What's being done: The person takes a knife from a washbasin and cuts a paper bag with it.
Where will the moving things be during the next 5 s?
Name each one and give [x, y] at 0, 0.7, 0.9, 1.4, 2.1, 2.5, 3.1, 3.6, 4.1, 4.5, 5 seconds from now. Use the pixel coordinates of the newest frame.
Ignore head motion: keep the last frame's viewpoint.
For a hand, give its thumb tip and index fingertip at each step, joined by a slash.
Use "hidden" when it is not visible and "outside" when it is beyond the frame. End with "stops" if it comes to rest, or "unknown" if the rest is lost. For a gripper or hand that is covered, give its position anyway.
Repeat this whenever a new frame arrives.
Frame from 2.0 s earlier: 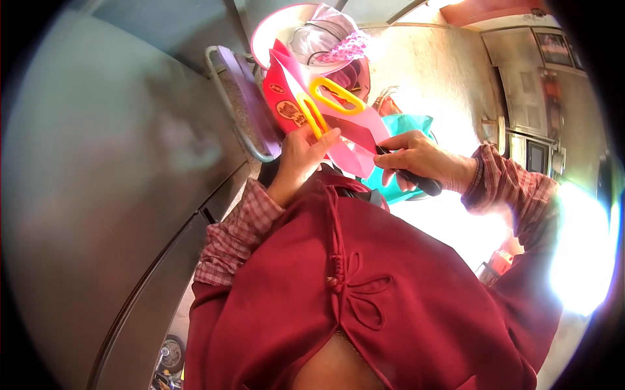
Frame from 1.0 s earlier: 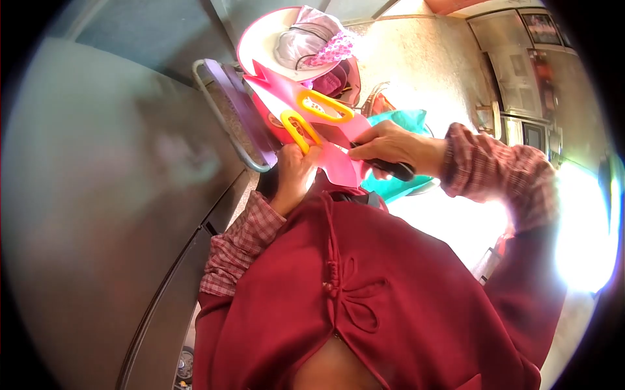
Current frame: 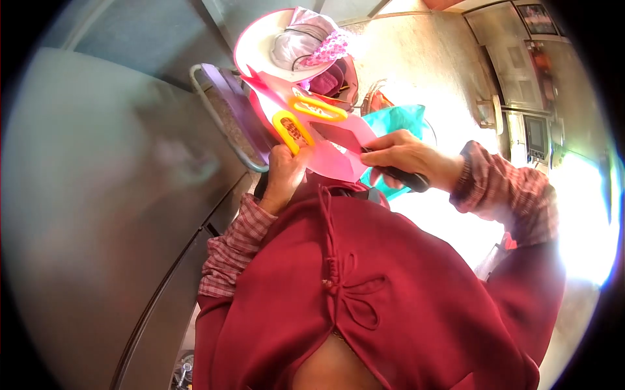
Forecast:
kitchen knife with black handle: [358, 147] [379, 159] [380, 162] [363, 153] [342, 140] [345, 135] [340, 137] [380, 148] [397, 157] [403, 163] [398, 159]
left hand: [310, 146]/[313, 159] [314, 122]/[313, 117] [311, 129]/[310, 126] [309, 132]/[308, 133] [309, 133]/[308, 129] [309, 133]/[309, 130] [311, 132]/[312, 131] [314, 107]/[316, 117] [315, 123]/[313, 127] [287, 125]/[287, 128] [309, 117]/[312, 121]
right hand: [370, 166]/[365, 167] [390, 175]/[379, 165] [396, 180]/[385, 180] [371, 165]/[366, 169] [346, 149]/[349, 159] [354, 142]/[358, 156] [350, 145]/[351, 156] [402, 170]/[394, 173] [417, 177]/[403, 182] [421, 190]/[411, 193] [417, 188]/[403, 186]

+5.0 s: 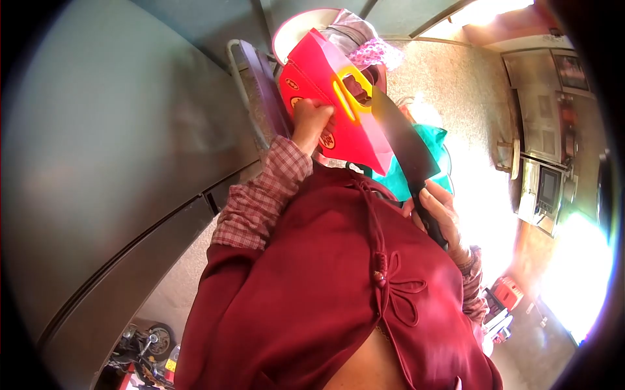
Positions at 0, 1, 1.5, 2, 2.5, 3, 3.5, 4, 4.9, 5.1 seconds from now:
kitchen knife with black handle: [412, 161] [410, 163] [410, 166] [398, 160] [392, 157] [370, 146] [354, 134] [355, 130] [355, 123] [350, 122]
red paper bag with yellow handles: [332, 107] [331, 107] [330, 109] [331, 113] [330, 115] [323, 112] [320, 108] stops
left hand: [332, 108]/[335, 113] [329, 103]/[332, 109] [312, 96]/[321, 105] [330, 115]/[330, 123] [323, 121]/[326, 134] [331, 123]/[333, 130] stops
right hand: [425, 193]/[412, 189] [419, 193]/[410, 199] [421, 200]/[411, 207] [419, 182]/[407, 188] [400, 168]/[391, 165] [374, 158]/[367, 157] [355, 141]/[353, 147] [364, 136]/[365, 151] [362, 127]/[365, 146] [359, 129]/[367, 151]

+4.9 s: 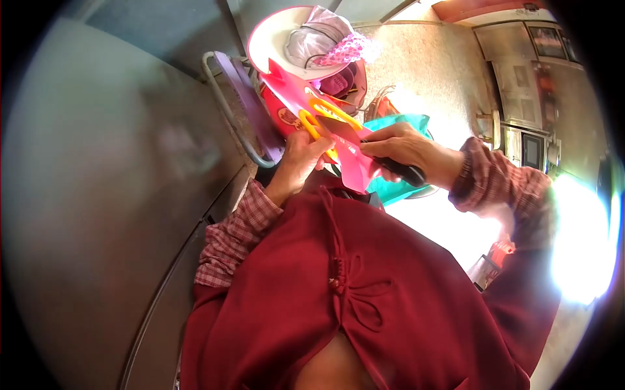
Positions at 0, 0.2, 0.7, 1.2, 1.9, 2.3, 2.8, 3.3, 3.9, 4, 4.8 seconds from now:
kitchen knife with black handle: [356, 140] [351, 139] [363, 143] [354, 136] [359, 150] [360, 160] [351, 160] [343, 161] [342, 167] [340, 161] [338, 145]
red paper bag with yellow handles: [313, 119] [314, 121] [314, 121] [315, 118] [318, 124] [321, 132] [320, 127] [315, 123] [313, 126] [314, 126] [307, 120]
left hand: [332, 138]/[332, 144] [332, 140]/[333, 146] [333, 139]/[335, 146] [333, 138]/[335, 144] [325, 141]/[327, 147] [323, 140]/[325, 140] [330, 142]/[326, 133] [335, 143]/[333, 126] [327, 140]/[326, 139] [330, 142]/[329, 137] [328, 149]/[330, 135]
right hand: [364, 145]/[367, 162] [361, 146]/[370, 165] [370, 149]/[369, 163] [363, 142]/[365, 158] [364, 151]/[358, 164] [373, 161]/[362, 172] [364, 162]/[346, 176] [356, 163]/[341, 167] [353, 170]/[340, 190] [351, 166]/[339, 181] [357, 147]/[343, 165]

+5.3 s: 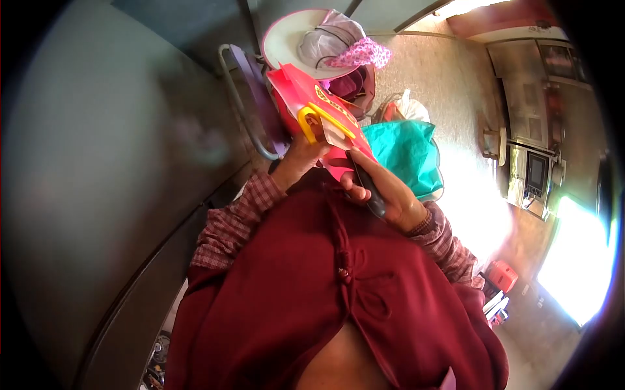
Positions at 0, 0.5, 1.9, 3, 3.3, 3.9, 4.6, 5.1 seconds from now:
kitchen knife with black handle: [345, 148] [354, 153] [360, 152] [340, 137] [334, 133] [328, 119] [354, 150] [353, 148]
red paper bag with yellow handles: [319, 115] [323, 118] [341, 126] [344, 122] stops
left hand: [332, 143]/[334, 127] [330, 139]/[330, 134] [341, 103]/[333, 94] [342, 112]/[334, 102] [345, 110]/[336, 105] [347, 112]/[339, 107] [353, 101]/[341, 90] [355, 105]/[344, 91]
right hand: [354, 148]/[342, 166] [364, 160]/[356, 180] [373, 157]/[362, 182] [350, 138]/[326, 143] [342, 131]/[315, 144] [333, 117]/[309, 126] [369, 159]/[343, 169] [364, 154]/[338, 171]

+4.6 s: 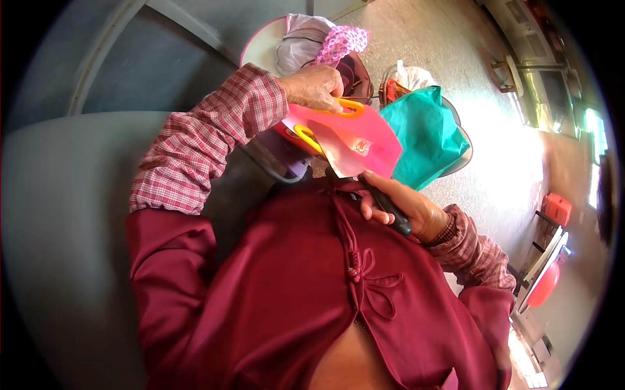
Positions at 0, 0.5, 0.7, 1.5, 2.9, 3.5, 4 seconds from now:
kitchen knife with black handle: [353, 168] [352, 165] [357, 157] [373, 162] [337, 148] [332, 146] [344, 151]
red paper bag with yellow handles: [340, 135] [341, 137] [342, 134] [328, 137] [322, 133] [321, 133] [318, 137]
left hand: [338, 112]/[323, 105] [341, 117]/[324, 107] [319, 84]/[305, 89] [300, 138]/[305, 143] [301, 140]/[298, 147] stops
right hand: [370, 172]/[348, 190] [365, 167]/[346, 191] [372, 153]/[350, 175] [393, 158]/[374, 180] [347, 141]/[329, 163] [342, 137]/[323, 160] [358, 143]/[334, 163]

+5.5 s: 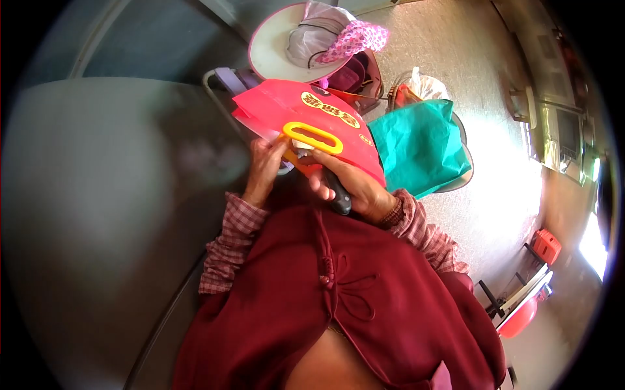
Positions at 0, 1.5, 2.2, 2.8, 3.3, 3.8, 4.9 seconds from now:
kitchen knife with black handle: [320, 166] [362, 187] [399, 116] [392, 113] [401, 102] [294, 92] [317, 65]
red paper bag with yellow handles: [314, 128] [321, 133] [312, 136] [310, 137] [316, 134] [305, 136] [312, 120]
left hand: [287, 135]/[293, 138] [254, 116]/[253, 134] [261, 132]/[264, 131] [261, 130]/[262, 128] [248, 115]/[259, 119] [273, 117]/[281, 121] [265, 92]/[268, 94]
right hand: [318, 151]/[304, 163] [380, 198]/[367, 214] [402, 156]/[397, 150] [395, 142]/[389, 142] [390, 143]/[398, 123] [315, 130]/[315, 92] [324, 106]/[327, 83]

